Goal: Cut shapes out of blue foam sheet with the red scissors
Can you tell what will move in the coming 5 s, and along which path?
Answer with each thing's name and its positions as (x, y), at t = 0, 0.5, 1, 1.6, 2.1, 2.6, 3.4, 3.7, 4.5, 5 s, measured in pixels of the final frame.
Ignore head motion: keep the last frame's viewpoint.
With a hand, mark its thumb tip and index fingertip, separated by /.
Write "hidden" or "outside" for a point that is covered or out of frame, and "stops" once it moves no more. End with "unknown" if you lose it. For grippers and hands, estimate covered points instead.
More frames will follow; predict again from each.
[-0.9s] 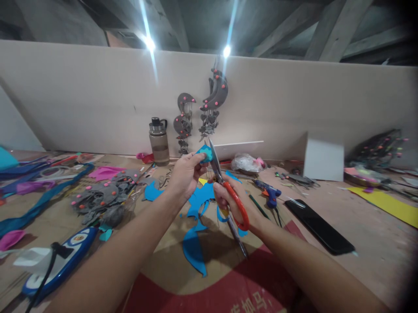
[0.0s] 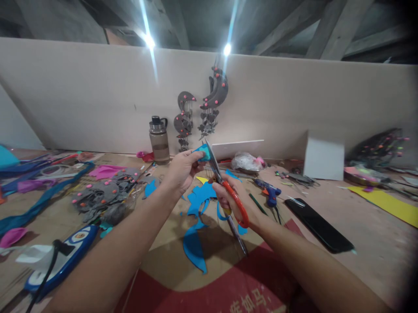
red-handled scissors: (224, 183) (224, 183) (222, 182) (246, 172) (242, 174) (236, 176) (225, 180) stops
small blue foam piece with teal shape: (204, 154) (204, 153) (203, 151) (222, 166) (223, 172) (210, 160) (205, 158) (206, 157) (206, 159) (210, 160)
left hand: (206, 153)/(202, 155) (207, 153)/(202, 155) (206, 151)/(200, 153) (227, 167)/(222, 167) (228, 170)/(219, 172) (215, 158)/(208, 162) (210, 157)/(202, 158) (210, 155)/(202, 157) (210, 158)/(203, 160) (213, 158)/(204, 161)
right hand: (209, 187)/(215, 187) (209, 186)/(216, 189) (209, 184)/(212, 182) (227, 170)/(230, 161) (225, 175)/(228, 165) unknown

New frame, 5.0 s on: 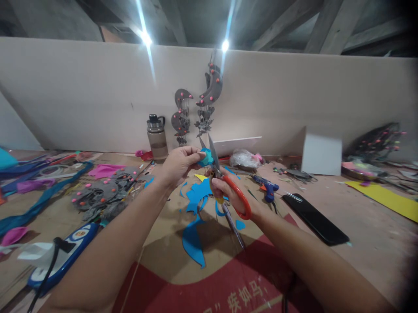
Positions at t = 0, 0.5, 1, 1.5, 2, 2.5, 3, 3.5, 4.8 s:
left hand: (210, 155)/(201, 158) (214, 153)/(209, 157) (211, 155)/(210, 160) (213, 157)/(210, 162) (214, 157)/(210, 162) (210, 151)/(206, 156) (212, 153)/(206, 157) (213, 152)/(206, 157) (206, 155)/(196, 158)
right hand: (209, 180)/(218, 189) (217, 172)/(215, 180) (214, 174)/(215, 185) (213, 175)/(213, 182) (213, 175)/(212, 181) (213, 172)/(218, 180) (216, 171)/(217, 182) (216, 171)/(218, 181) (210, 178)/(214, 184)

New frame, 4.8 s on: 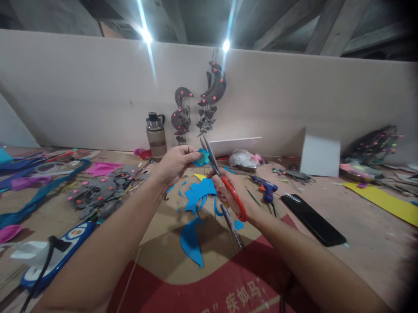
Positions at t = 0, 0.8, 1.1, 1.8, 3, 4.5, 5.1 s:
red-handled scissors: (222, 177) (219, 178) (215, 183) (215, 184) (243, 170) (217, 183) (221, 179)
small blue foam piece with teal shape: (202, 157) (198, 159) (191, 163) (188, 161) (221, 167) (187, 143) (200, 150)
left hand: (206, 154)/(196, 157) (202, 157)/(193, 159) (194, 161)/(187, 162) (192, 160)/(184, 161) (226, 169)/(222, 171) (196, 143)/(188, 147) (207, 151)/(201, 154)
right hand: (210, 177)/(214, 184) (207, 181)/(211, 186) (203, 187)/(213, 192) (201, 187)/(209, 185) (226, 168)/(228, 161) (203, 180)/(205, 185) (209, 176)/(211, 183)

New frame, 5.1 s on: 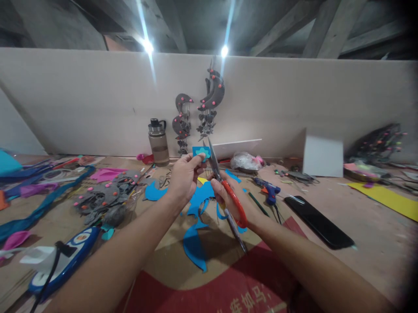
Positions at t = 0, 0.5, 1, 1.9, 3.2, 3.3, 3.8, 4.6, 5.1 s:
left hand: (207, 155)/(202, 158) (210, 157)/(204, 160) (210, 157)/(203, 161) (208, 157)/(203, 158) (210, 158)/(203, 160) (210, 157)/(202, 161) (214, 157)/(203, 166) (211, 161)/(207, 167) (212, 159)/(207, 164)

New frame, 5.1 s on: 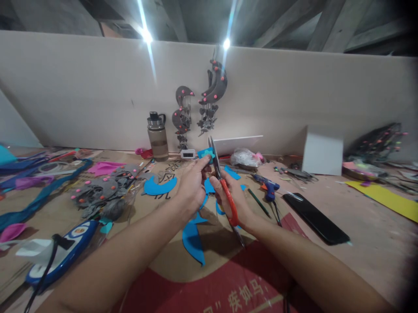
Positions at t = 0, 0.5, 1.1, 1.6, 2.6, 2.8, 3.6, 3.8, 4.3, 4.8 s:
small blue foam piece with teal shape: (206, 155) (205, 153) (205, 151) (202, 151) (193, 152) (193, 153) (192, 154) (192, 154) (192, 154) (196, 152)
left hand: (213, 154)/(207, 159) (211, 153)/(205, 158) (209, 152)/(204, 157) (207, 153)/(202, 155) (197, 159)/(193, 158) (198, 159)/(194, 158) (198, 160)/(193, 160) (197, 160)/(192, 160) (197, 161)/(191, 160) (203, 159)/(197, 158)
right hand: (208, 178)/(210, 181) (208, 177)/(214, 183) (207, 177)/(213, 183) (207, 179)/(212, 183) (206, 180)/(210, 189) stops

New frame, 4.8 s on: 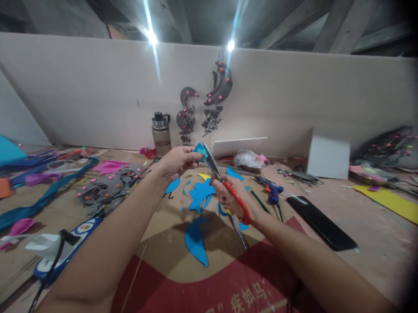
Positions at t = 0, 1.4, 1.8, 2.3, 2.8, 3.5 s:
red-handled scissors: (223, 181) hidden (226, 178) (225, 179) (226, 181) (242, 164)
small blue foam piece with teal shape: (201, 152) (206, 152) (210, 153) (210, 154) (211, 155) (219, 170)
left hand: (207, 159)/(201, 159) (213, 157)/(206, 157) (216, 156)/(210, 155) (213, 156)/(211, 156) (215, 157)/(211, 158) (226, 174)/(219, 173)

